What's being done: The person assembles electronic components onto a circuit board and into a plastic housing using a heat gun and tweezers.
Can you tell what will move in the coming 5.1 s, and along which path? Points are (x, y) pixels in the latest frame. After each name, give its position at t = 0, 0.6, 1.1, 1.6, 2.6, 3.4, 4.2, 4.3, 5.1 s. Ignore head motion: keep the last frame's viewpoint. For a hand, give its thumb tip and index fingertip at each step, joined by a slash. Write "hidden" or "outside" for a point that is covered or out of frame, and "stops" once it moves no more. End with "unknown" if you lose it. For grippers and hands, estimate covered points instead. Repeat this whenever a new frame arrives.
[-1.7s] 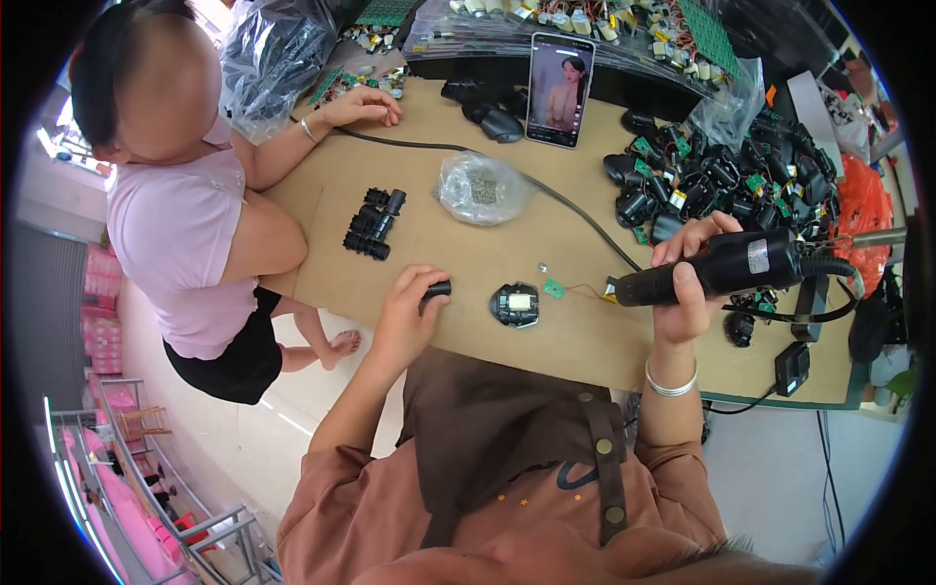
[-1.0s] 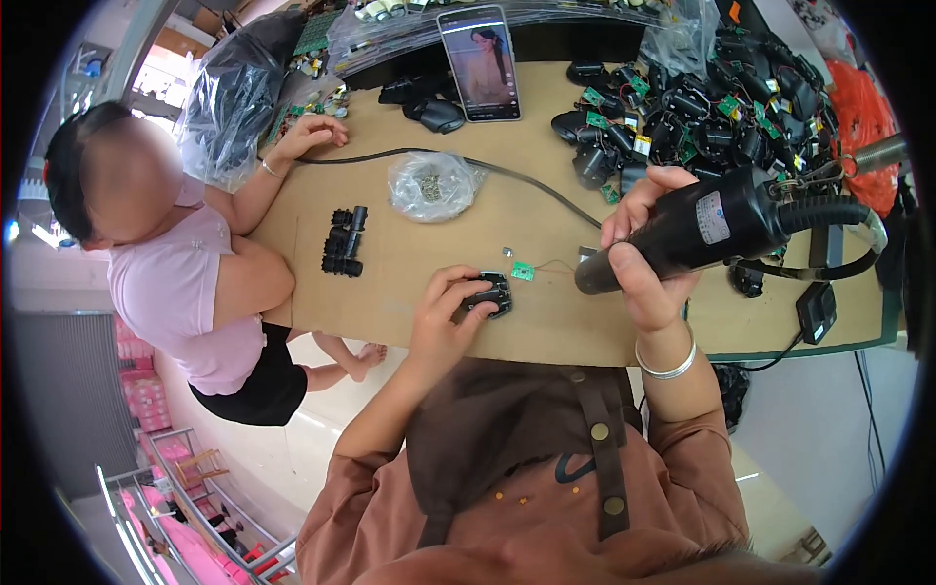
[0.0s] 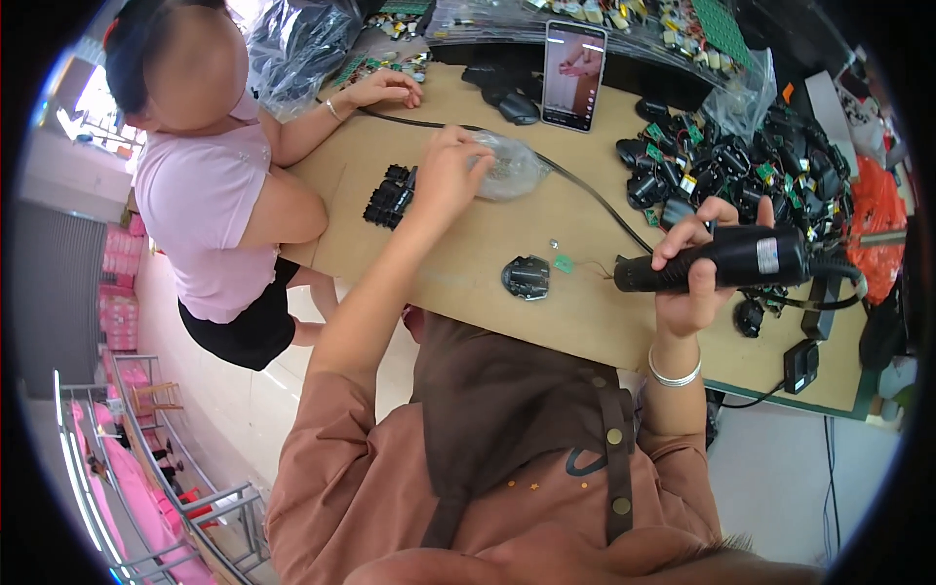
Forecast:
black electric screwdriver: (720, 260) (705, 254) (694, 262) (691, 269) (659, 336) (631, 358) (631, 346) (630, 345) (595, 255)
left hand: (485, 158)/(482, 152) (510, 164)/(506, 160) (518, 163)/(517, 157) (529, 202)/(533, 196) (538, 281)/(549, 277) (531, 318)/(543, 321) (532, 314)/(552, 319) (532, 314)/(552, 318) (528, 295)/(524, 275)
right hand: (708, 267)/(764, 198) (711, 250)/(725, 193) (692, 255)/(723, 194) (732, 275)/(754, 198) (707, 385)/(744, 271) (656, 416)/(709, 306) (664, 417)/(725, 304) (663, 415)/(724, 303) (587, 270)/(639, 198)

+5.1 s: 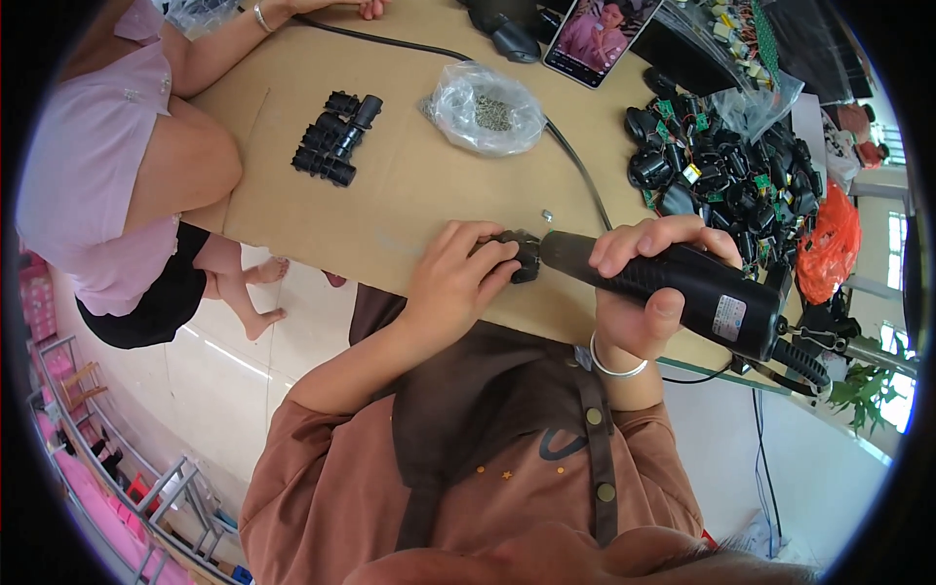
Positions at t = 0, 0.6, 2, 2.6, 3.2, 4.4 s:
black electric screwdriver: (667, 285) (652, 272) (651, 250) (694, 281) (699, 286) (676, 307)
left hand: (507, 269)/(507, 248) (509, 271)/(509, 251) (512, 266)/(506, 249) (515, 270)/(508, 237) (533, 275)/(523, 236) (545, 279)/(532, 235)
right hand: (669, 311)/(718, 225) (655, 294)/(695, 199) (645, 252)/(657, 205) (724, 293)/(739, 235) (747, 345)/(745, 243) (723, 371)/(735, 269)

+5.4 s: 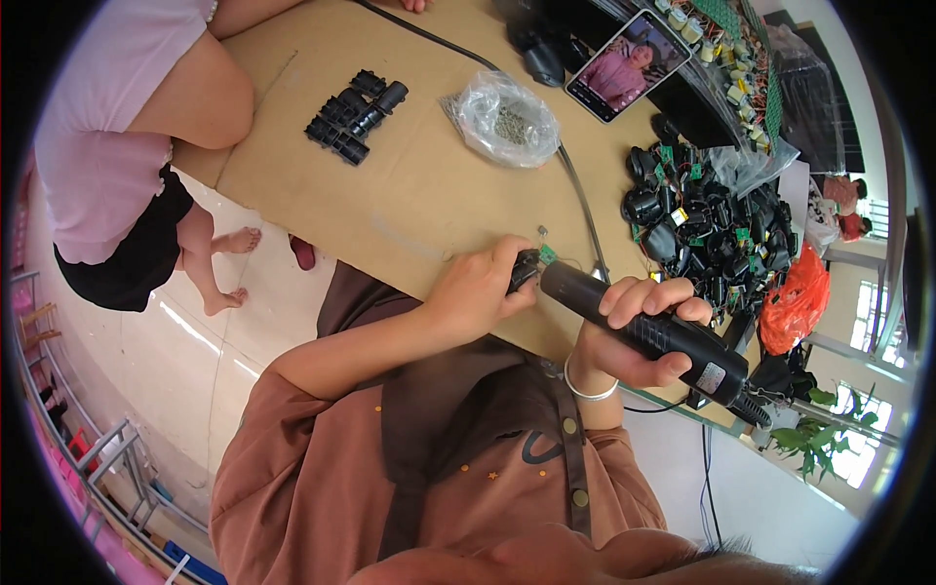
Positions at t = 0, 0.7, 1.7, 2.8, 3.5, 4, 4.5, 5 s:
black electric screwdriver: (648, 326) (655, 320) (646, 314) (694, 319) (680, 313) (677, 314) (678, 306) (698, 381)
left hand: (526, 287)/(523, 245) (529, 284)/(525, 246) (525, 289)/(521, 250) (517, 237)/(516, 211) (487, 121)/(492, 115) (509, 123)/(509, 116) (496, 135)/(495, 128) (520, 258)/(529, 252)
right hand: (688, 379)/(691, 309) (709, 411)/(727, 278) (694, 340)/(690, 296) (718, 321)/(729, 287) (680, 296)/(703, 277) (677, 294)/(706, 282) (684, 294)/(706, 277) (719, 397)/(732, 344)

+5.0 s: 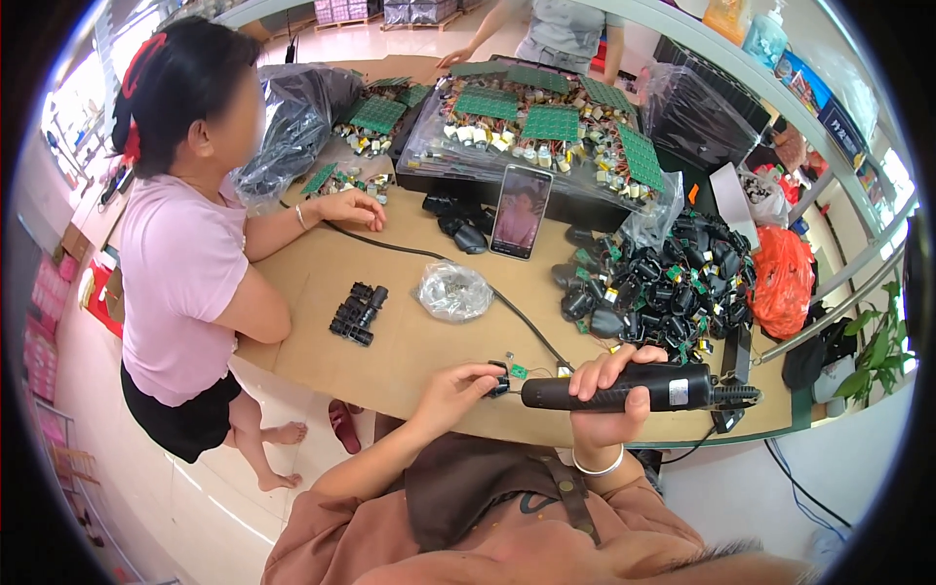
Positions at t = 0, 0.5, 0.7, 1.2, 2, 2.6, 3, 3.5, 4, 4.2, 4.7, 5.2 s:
black electric screwdriver: (622, 390) (604, 397) (601, 401) (597, 390) (535, 364) (531, 366) (523, 375) (581, 356) (614, 380) (637, 382) (646, 376) (637, 369)
black plastic housing: (496, 379) (496, 379) (496, 379) (491, 380) (495, 380) (498, 380) (498, 379) (478, 380) (567, 238) (687, 234) hidden hidden
small black plastic cover: (489, 376) (489, 376) (489, 376) (491, 378) hidden hidden hidden (478, 379) (564, 236) hidden hidden hidden
left hand: (491, 377)/(499, 372) (496, 399)/(505, 397) (497, 400)/(508, 402) (488, 403)/(481, 369) (497, 404)/(496, 372) (496, 406)/(497, 373) (493, 406)/(496, 375) (485, 396)/(478, 369) (582, 261)/(573, 222) (697, 259)/(692, 225) (687, 309)/(702, 286) (730, 382)/(736, 363)
right hand: (643, 391)/(640, 352) (632, 399)/(628, 358) (635, 404)/(629, 359) (622, 393)/(628, 346) (538, 369)/(555, 326) (531, 377)/(544, 343) (519, 383)/(534, 354) (569, 360)/(577, 314) (599, 405)/(620, 342) (615, 407)/(638, 352) (630, 397)/(638, 347) (648, 376)/(652, 336)

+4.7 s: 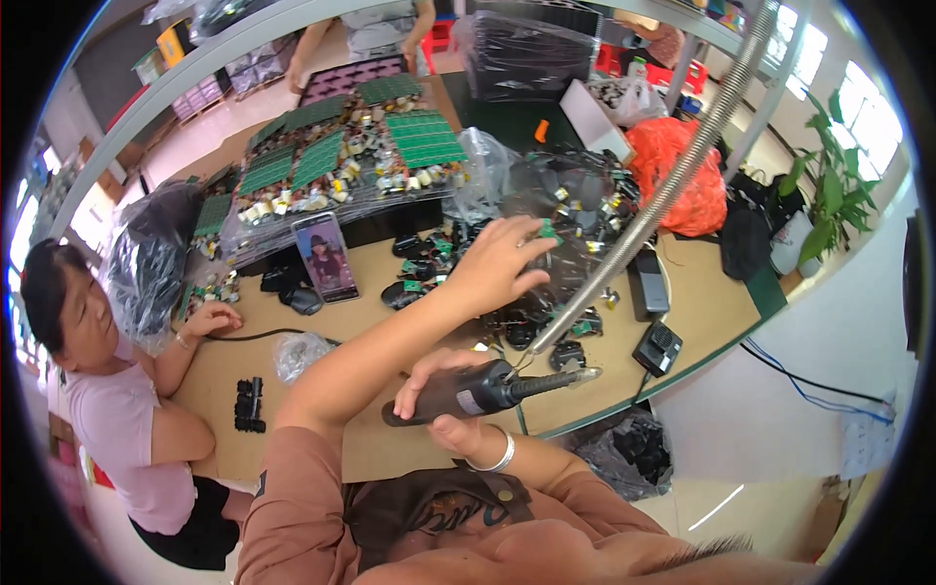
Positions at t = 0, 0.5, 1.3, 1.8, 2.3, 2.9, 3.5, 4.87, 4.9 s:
black electric screwdriver: (456, 395) (447, 389) (436, 382) (431, 376) (416, 339) (458, 305) (503, 316) (514, 317) (514, 317)
black plastic housing: hidden hidden hidden hidden (286, 281) (370, 430) stops
left hand: (538, 273)/(545, 239) (456, 427)/(449, 403) (245, 424)/(234, 411) (274, 382)/(258, 370) (287, 289)/(282, 274) (358, 439)/(365, 424) (356, 429)/(344, 400) (198, 271)/(200, 273) (205, 275)/(209, 276)
right hand: (438, 427)/(440, 365) (444, 401)/(455, 345) (449, 371)/(459, 317) (441, 366)/(455, 316) (406, 344)/(436, 290) (448, 303)/(487, 263) (493, 360)/(537, 311) (382, 400)/(379, 397) (384, 397)/(381, 394)

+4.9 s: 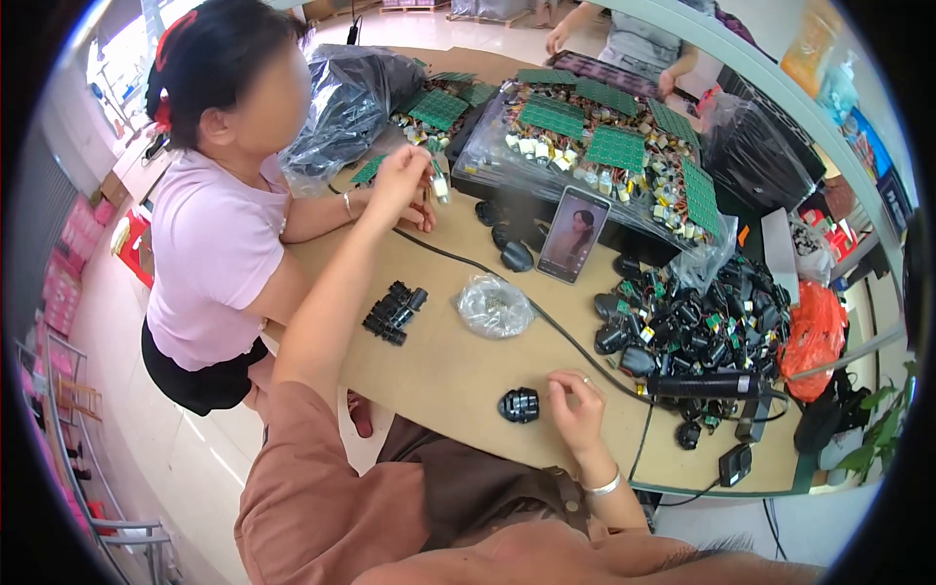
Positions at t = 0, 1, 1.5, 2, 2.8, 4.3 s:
green circuit board with wired battery and motor: (434, 167) (384, 287) (430, 299) (622, 393) (572, 402) (566, 408)
wired battery and white motor assembly: (440, 186) (439, 247) (450, 263) stops
left hand: (422, 158)/(421, 161) (380, 274)/(388, 283) (423, 298)/(430, 304) (519, 426)/(518, 369) (510, 427)/(518, 386) (499, 395)/(503, 385)
right hand: (554, 384)/(552, 380) (446, 252)/(446, 250) (456, 343)/(431, 330) (615, 395)/(628, 384) (527, 417)/(530, 400) (525, 413)/(519, 400)

